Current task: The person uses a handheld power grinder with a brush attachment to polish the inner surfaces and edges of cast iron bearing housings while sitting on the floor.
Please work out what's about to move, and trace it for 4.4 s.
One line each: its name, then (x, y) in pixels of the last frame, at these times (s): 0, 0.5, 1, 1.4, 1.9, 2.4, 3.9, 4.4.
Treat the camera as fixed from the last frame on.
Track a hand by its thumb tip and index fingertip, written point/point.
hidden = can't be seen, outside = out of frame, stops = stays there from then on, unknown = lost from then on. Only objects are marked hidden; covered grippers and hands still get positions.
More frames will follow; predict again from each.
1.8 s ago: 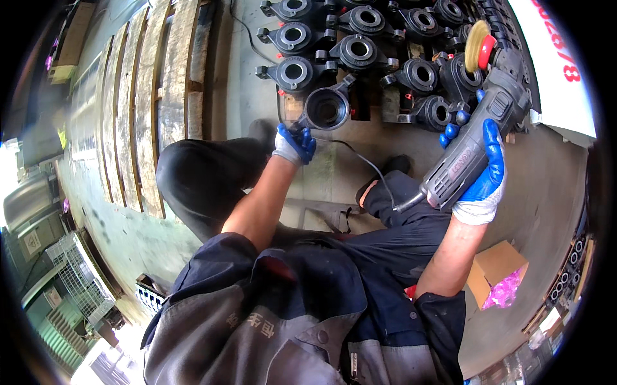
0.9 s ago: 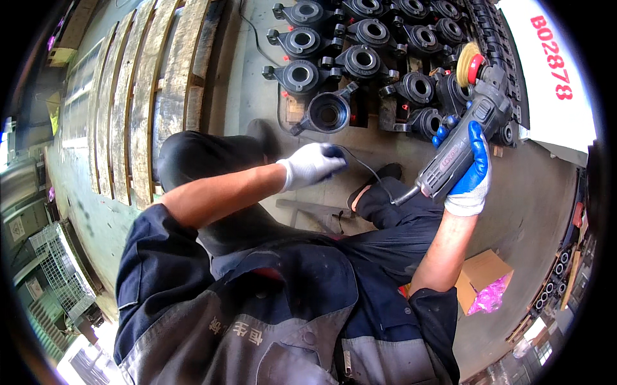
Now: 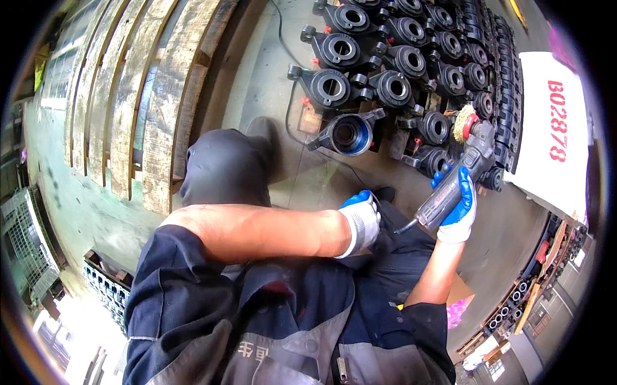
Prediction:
grey angle grinder with wire brush: (460, 175) (452, 166) (458, 130) (444, 112) (438, 111) (426, 116) stops
black cast iron bearing housing: (348, 134) (348, 134) (348, 134) (348, 134) (348, 134) (348, 133) (436, 242) (432, 263)
left hand: (357, 242)/(361, 228) (368, 244)/(364, 228) (362, 236)/(365, 227) (366, 239)/(362, 225) (369, 240)/(364, 227) (358, 233)/(361, 223) (433, 133)/(465, 165) (446, 174)/(468, 191)
right hand: (466, 173)/(458, 161) (451, 161)/(452, 154) (444, 134)/(466, 128) (433, 123)/(460, 115) (417, 127)/(439, 121) (358, 143)/(355, 144) (442, 240)/(477, 191) (450, 255)/(490, 212)

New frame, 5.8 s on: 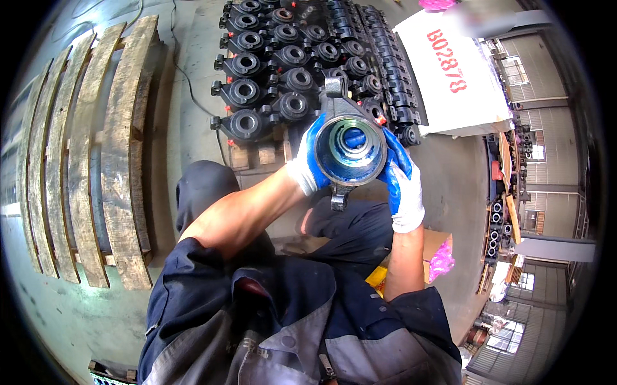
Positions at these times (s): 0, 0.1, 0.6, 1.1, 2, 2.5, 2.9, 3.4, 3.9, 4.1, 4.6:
black cast iron bearing housing: (349, 148) (352, 149) (355, 143) (356, 143) (351, 152) (345, 166) (326, 171) (279, 158) (283, 153) (283, 151) (283, 147)
left hand: (333, 115)/(362, 117) (329, 112)/(360, 115) (326, 104)/(357, 104) (324, 99)/(357, 102) (359, 162)/(371, 148) (333, 132)/(359, 143) (312, 137)/(321, 144) (333, 135)/(329, 129) (347, 159)/(341, 156) (355, 175)/(345, 172) (358, 179)/(351, 169)
right hand: (389, 158)/(387, 134) (389, 158)/(386, 134) (392, 152)/(386, 128) (386, 157)/(386, 134) (385, 168)/(391, 150) (369, 183)/(366, 163) (331, 191)/(321, 185) (293, 171)/(282, 171) (292, 170)/(282, 169) (295, 171)/(285, 171) (345, 136)/(353, 135)

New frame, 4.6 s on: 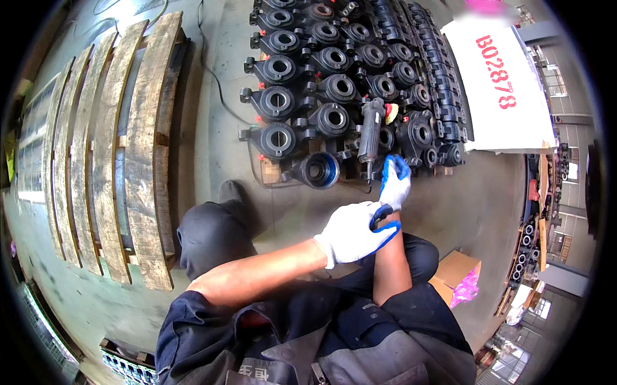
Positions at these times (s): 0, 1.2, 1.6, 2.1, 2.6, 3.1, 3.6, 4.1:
grey angle grinder with wire brush: (370, 132) (390, 197) (392, 208) (382, 219) (346, 203) (330, 195) (322, 205) (334, 222)
left hand: (395, 228)/(389, 212) (405, 202)/(401, 202) (400, 197)/(405, 205) (393, 202)/(389, 211) (360, 209)/(350, 210) (344, 198)/(334, 199) (336, 210)/(326, 210) (345, 232)/(335, 228)
right hand: (388, 159)/(396, 156) (405, 232)/(379, 221) (396, 238)/(381, 225) (376, 252)/(369, 238) (340, 230)/(345, 213) (324, 223)/(329, 208) (325, 236)/(327, 221) (326, 252)/(334, 237)

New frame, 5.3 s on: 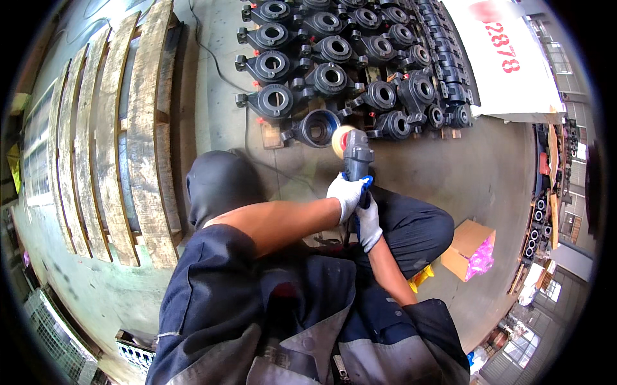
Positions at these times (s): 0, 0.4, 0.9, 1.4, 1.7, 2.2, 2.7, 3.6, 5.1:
grey angle grinder with wire brush: (357, 173) (336, 152) (374, 180) (391, 182) (402, 180) (410, 160) (432, 129) (452, 141) (437, 142)
black cast iron bearing housing: (317, 128) (317, 128) (317, 128) (317, 128) (317, 128) (317, 128) (317, 128) (312, 129) (146, 255)
left hand: (368, 177)/(359, 176) (350, 152)/(343, 154) (371, 168)/(375, 176) (396, 171)/(401, 177) (406, 181)/(412, 173) (410, 172)/(418, 143) (403, 142)/(405, 106) (290, 150)/(278, 143) (168, 249)/(171, 250)
right hand: (350, 198)/(353, 184) (336, 177)/(337, 167) (364, 206)/(362, 190) (380, 207)/(379, 191) (411, 194)/(398, 174) (419, 158)/(406, 154) (446, 126)/(427, 100) (468, 140)/(445, 115) (456, 132)/(442, 115)

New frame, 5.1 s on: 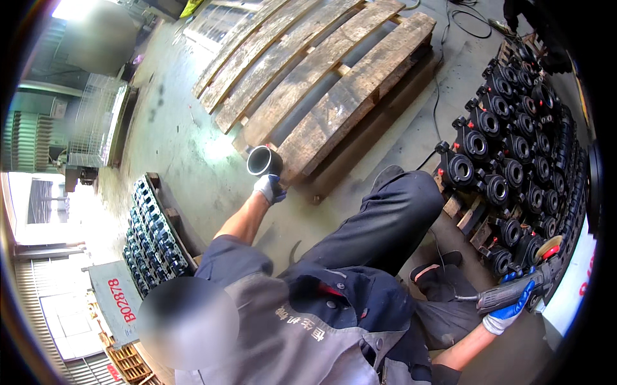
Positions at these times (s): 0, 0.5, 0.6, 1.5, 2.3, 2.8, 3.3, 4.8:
black cast iron bearing housing: (459, 170) (459, 170) (459, 170) (457, 167) (443, 180) (433, 186) (433, 185) (455, 187)
left hand: (277, 177)/(277, 180) (277, 182)/(279, 187) (277, 186)/(277, 190) (449, 140)/(444, 144) (427, 146)/(430, 150) (423, 151)/(425, 154) (420, 146)/(425, 150) (469, 166)/(468, 169)

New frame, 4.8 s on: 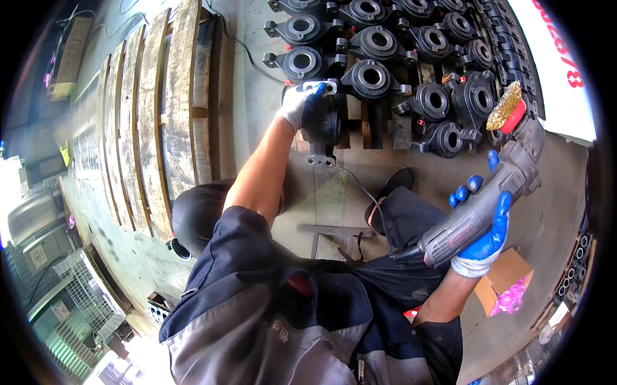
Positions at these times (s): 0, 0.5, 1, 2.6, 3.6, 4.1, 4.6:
left hand: (322, 85)/(327, 86) (292, 111)/(299, 116) (293, 112)/(303, 122) (319, 153)/(325, 147) (340, 123)/(294, 110) (341, 124)/(336, 112) (334, 97)/(347, 96)
right hand: (509, 198)/(491, 159) (508, 195)/(490, 155) (508, 191)/(489, 151) (502, 187)/(484, 147) (497, 190)/(483, 152) (500, 191)/(484, 153) (502, 196)/(487, 158)

